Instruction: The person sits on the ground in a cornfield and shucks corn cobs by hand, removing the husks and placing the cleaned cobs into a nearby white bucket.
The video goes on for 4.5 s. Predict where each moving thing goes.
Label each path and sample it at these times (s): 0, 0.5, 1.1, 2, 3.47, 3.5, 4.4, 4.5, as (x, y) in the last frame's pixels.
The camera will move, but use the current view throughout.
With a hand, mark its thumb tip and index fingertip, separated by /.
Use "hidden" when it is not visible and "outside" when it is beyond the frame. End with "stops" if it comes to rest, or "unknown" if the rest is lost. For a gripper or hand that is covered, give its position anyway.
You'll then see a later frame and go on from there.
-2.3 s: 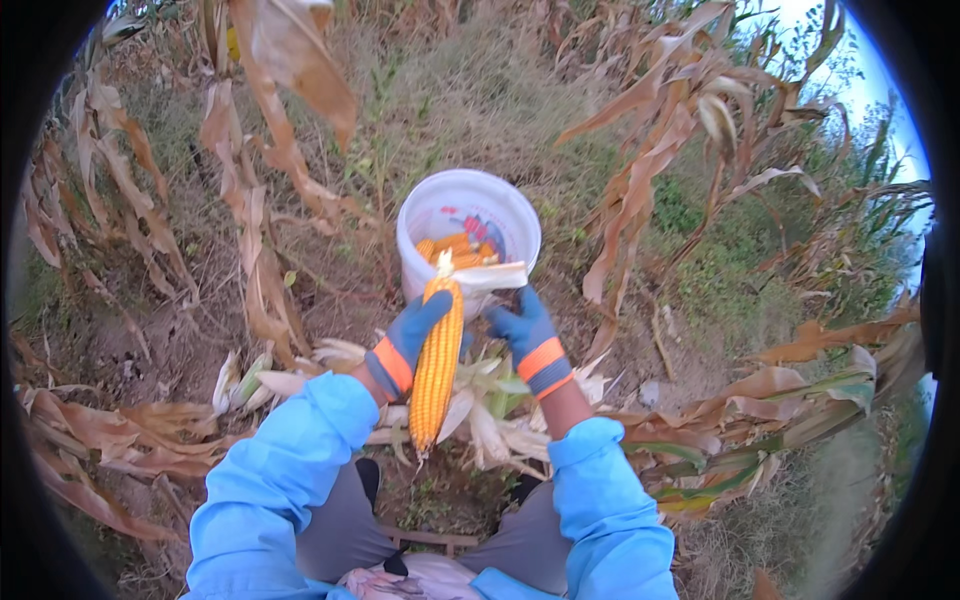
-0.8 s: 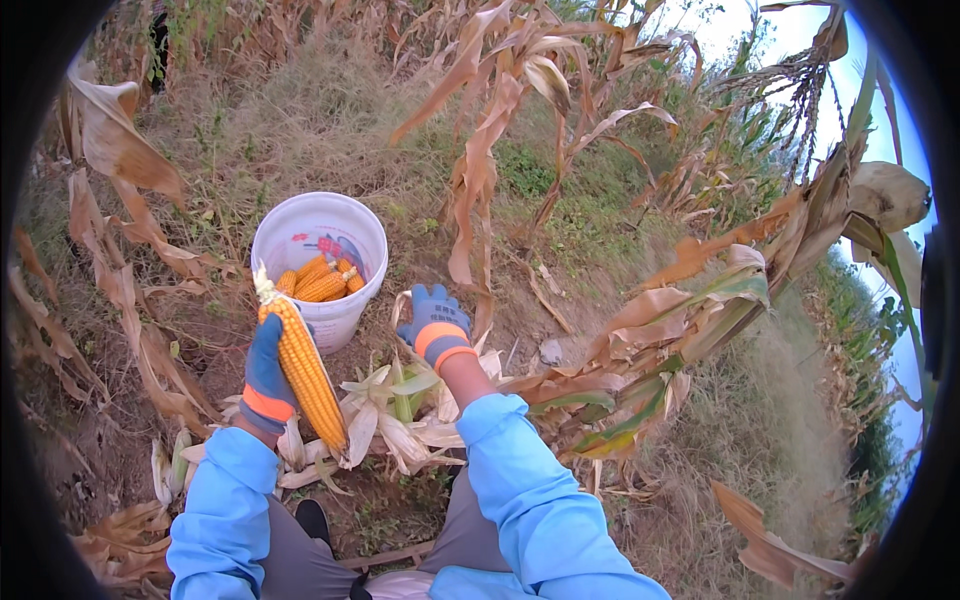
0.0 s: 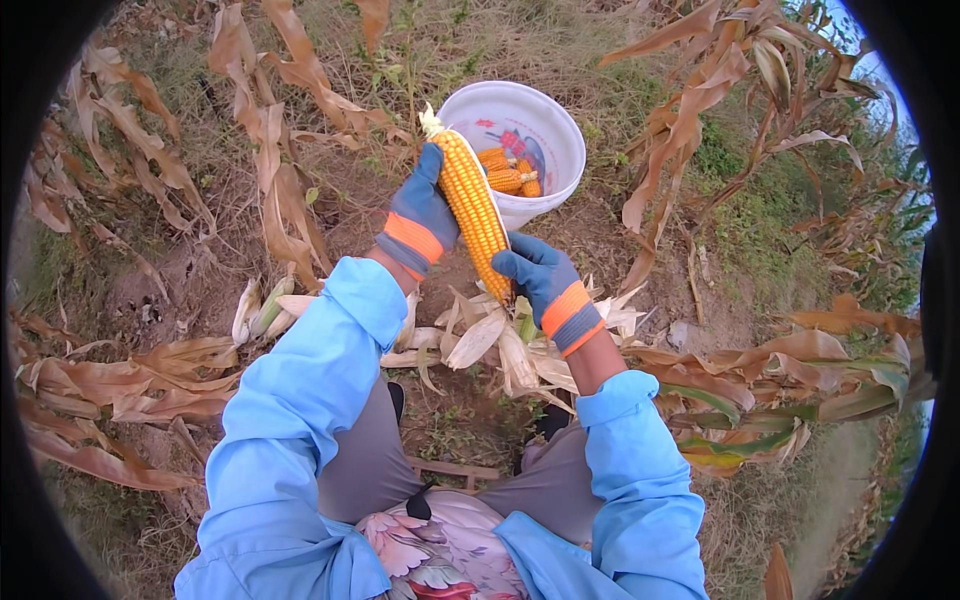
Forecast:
long orange corn cob: (473, 208) (466, 218) (468, 253) (495, 286) (488, 294) (489, 291) (464, 238) (465, 239)
narrow pale husk strip: hidden (470, 176) (499, 203) (579, 185) (690, 177) (687, 177) hidden hidden
left hand: (421, 145)/(464, 149) (407, 150)/(461, 150) (443, 154)/(485, 163) (502, 207)/(529, 228) (497, 213)/(545, 229) (492, 204)/(541, 220) (432, 160)/(466, 159) (434, 160)/(469, 158)
right hand: (500, 254)/(494, 238) (506, 246)/(502, 239) (551, 217)/(543, 212) (582, 202)/(602, 178) (642, 209)/(643, 219) (643, 210)/(642, 218) (515, 254)/(531, 219) (495, 270)/(504, 230)

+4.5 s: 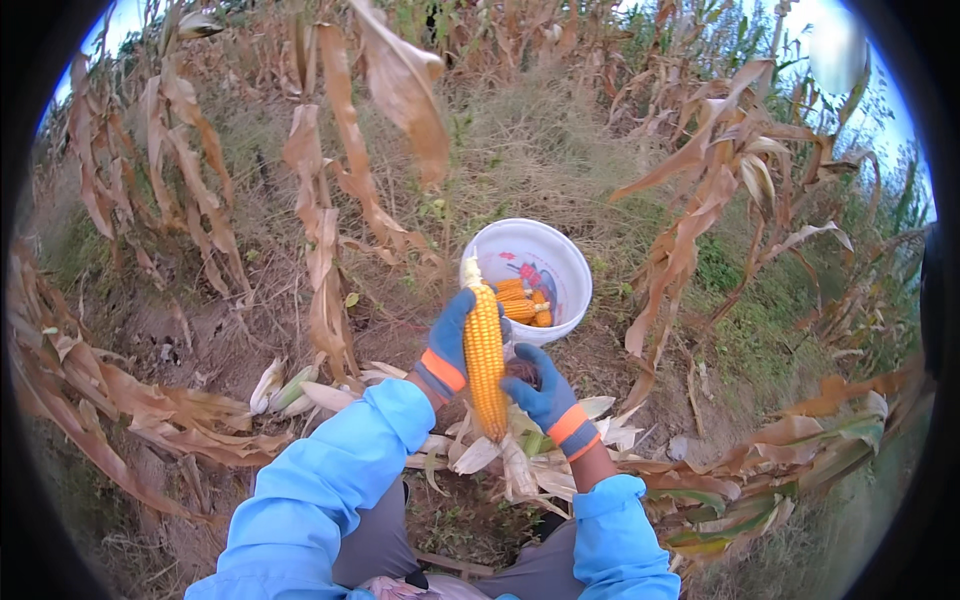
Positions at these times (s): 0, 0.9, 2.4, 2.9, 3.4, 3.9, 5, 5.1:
long orange corn cob: (485, 358) (447, 310) (517, 283) hidden hidden hidden hidden hidden
yellow corn ear with pale husk: hidden hidden (358, 427) (358, 427) (358, 427) (356, 426) (415, 430) (413, 424)
left hand: (466, 292)/(493, 293) (410, 252)/(439, 260) (356, 270)/(371, 270) (330, 432)/(332, 434) (340, 424)/(346, 435) (335, 419)/(336, 426) (408, 420)/(419, 420) (404, 408)/(416, 409)
right hand: (507, 386)/(516, 354) (534, 405)/(536, 395) (519, 309)/(523, 299) (474, 441)/(473, 438) (463, 481)/(462, 477) (450, 475)/(449, 472) (420, 471)/(443, 443) (416, 465)/(439, 435)

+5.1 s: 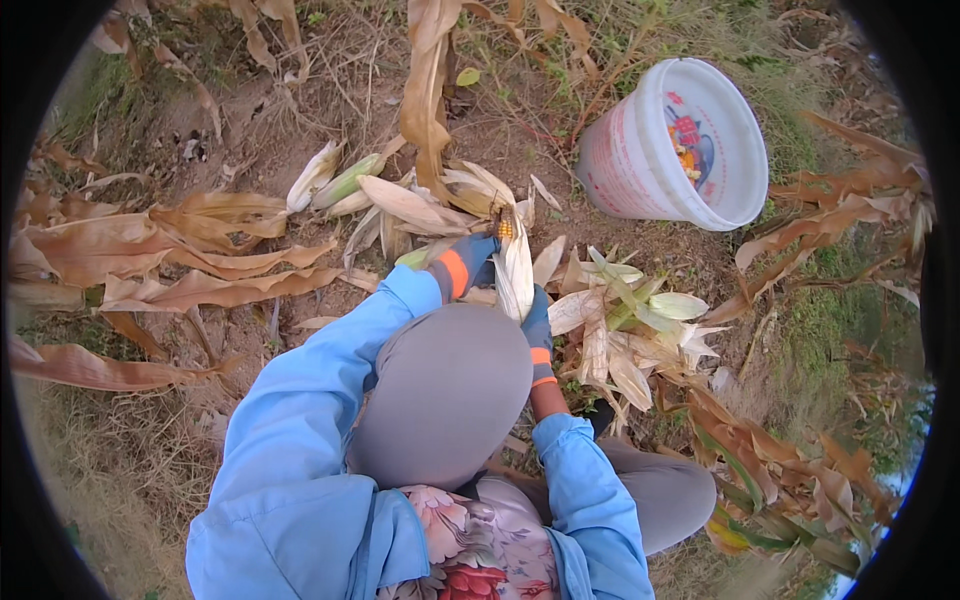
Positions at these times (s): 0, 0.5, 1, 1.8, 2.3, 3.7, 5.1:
yellow corn ear with pale husk: (513, 267) (597, 213) (716, 208) (732, 251) (750, 284) (750, 301) (737, 282)
left hand: (500, 237)/(513, 240) (570, 161)/(585, 160) (688, 146)/(696, 154) (707, 192)/(705, 188) (752, 237)/(761, 234) (742, 275)/(737, 261) (688, 187)/(692, 191)
right hand: (497, 317)/(534, 284) (560, 269)/(613, 232) (651, 263)/(711, 218) (708, 247)/(728, 218) (763, 251)/(759, 240) (762, 282)/(768, 249) (735, 290)/(758, 259)

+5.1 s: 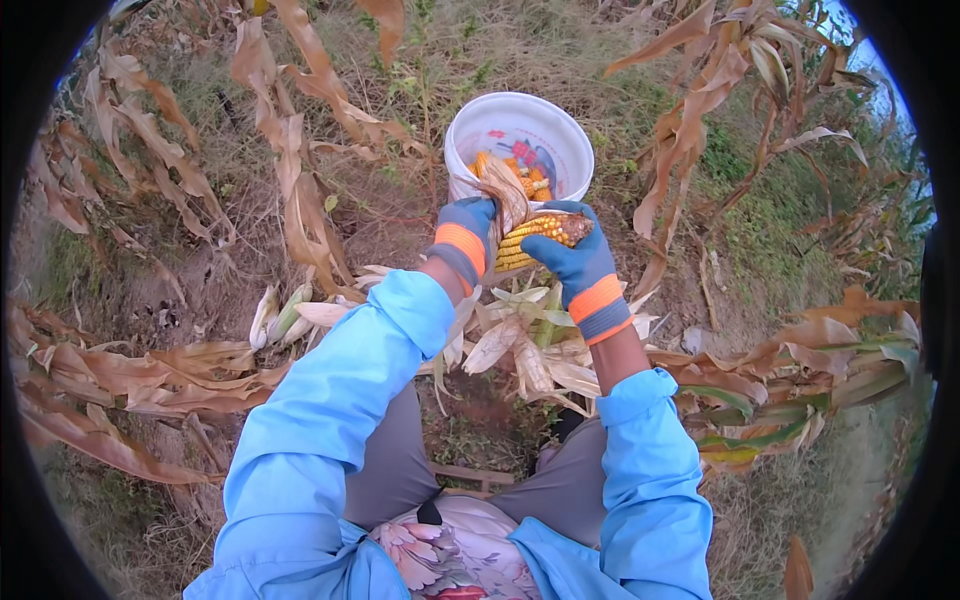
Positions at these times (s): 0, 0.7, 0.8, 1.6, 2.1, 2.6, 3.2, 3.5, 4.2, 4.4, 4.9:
yellow corn ear with pale husk: (535, 237) (523, 233) (532, 229) (518, 253) (483, 240) (483, 248) (494, 282) (480, 283) (489, 337) (505, 339) (520, 338)
left hand: (487, 199)/(497, 199) (394, 187)/(390, 185) (378, 182)/(386, 184) (473, 195)/(520, 199) (449, 187)/(484, 183) (464, 187)/(489, 185) (519, 271)/(529, 247) (512, 281)/(510, 244) (539, 296)/(545, 246) (554, 298)/(558, 252) (556, 315)/(558, 286)
right hand: (531, 242)/(547, 210) (543, 250)/(566, 206) (551, 254)/(575, 207) (507, 292)/(527, 246) (495, 292)/(514, 246) (567, 248)/(557, 244) (696, 217)/(685, 214) (634, 217)/(663, 175) (556, 187)/(544, 183) (576, 192)/(563, 187) (601, 185)/(585, 197)

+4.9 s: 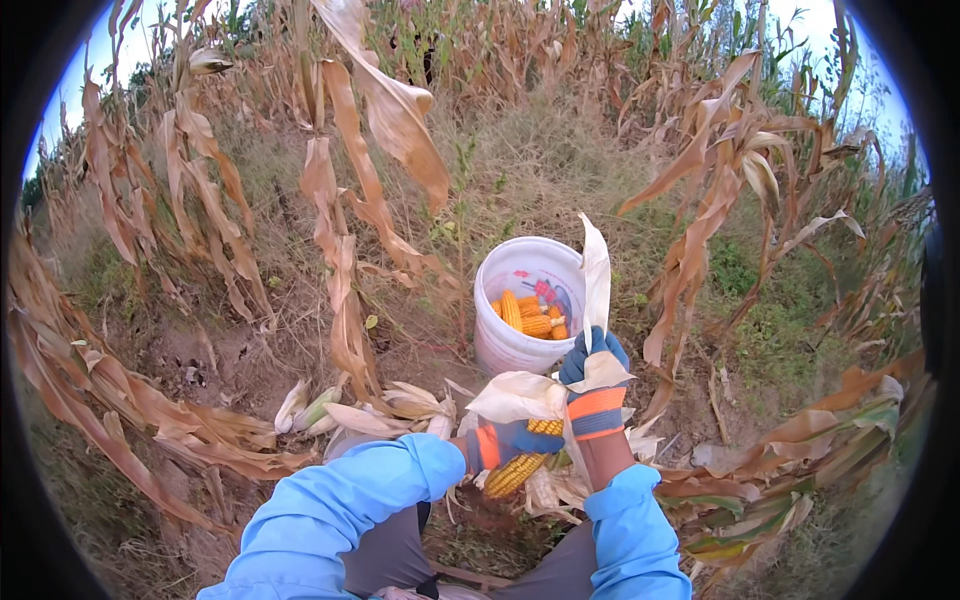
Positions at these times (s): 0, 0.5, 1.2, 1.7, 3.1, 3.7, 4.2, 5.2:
yellow corn ear with pale husk: (525, 454) (531, 451) (526, 452) (521, 452) (516, 464) (538, 440) (540, 410) (549, 423)
bunch of pale husk leaves: hidden hidden hidden hidden (631, 307) (684, 304) (603, 332) (607, 323)
left hand: (557, 436)/(560, 413) (565, 435)/(567, 420) (562, 430)/(563, 413) (563, 440)/(564, 413) (558, 428)/(562, 417) (562, 412)/(573, 393) (538, 393)/(550, 371) (556, 449)/(562, 393)
right hand: (599, 329)/(586, 340) (613, 327)/(605, 344) (589, 344)/(584, 334) (554, 395)/(558, 350) (609, 348)/(604, 361) (664, 341)/(655, 352) (599, 378)/(588, 378) (592, 386)/(595, 362)

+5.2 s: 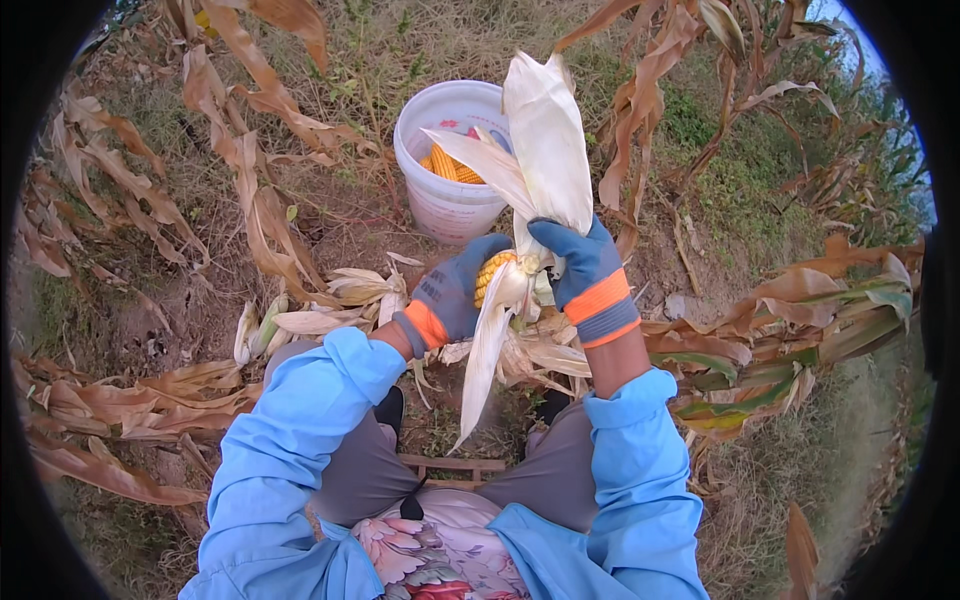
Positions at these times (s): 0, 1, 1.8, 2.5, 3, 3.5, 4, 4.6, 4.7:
yellow corn ear with pale husk: (497, 279) (500, 280) (486, 319) (483, 324) (487, 333) (491, 337) (495, 341) stops
bunch of pale husk leaves: (547, 150) (618, 164) (602, 277) hidden hidden hidden hidden hidden hidden
broad pale husk leaf: hidden hidden (400, 270) (598, 212) (584, 186) (565, 157) (621, 167) (666, 182) (632, 201)
left hand: (511, 309)/(506, 241) (523, 288)/(516, 257) (491, 263)/(506, 250) (479, 246)/(516, 268) (498, 261)/(532, 286) (506, 270)/(529, 285) (499, 260)/(544, 280) (531, 305)/(537, 285) (542, 306)/(539, 274)
right hand: (540, 227)/(540, 198) (607, 191)/(592, 187) (610, 237)/(626, 213) (567, 209)/(565, 201) (575, 206)/(577, 185) (536, 214)/(530, 192) (592, 197)/(575, 188) (654, 223)/(659, 222) (654, 242)/(677, 233)

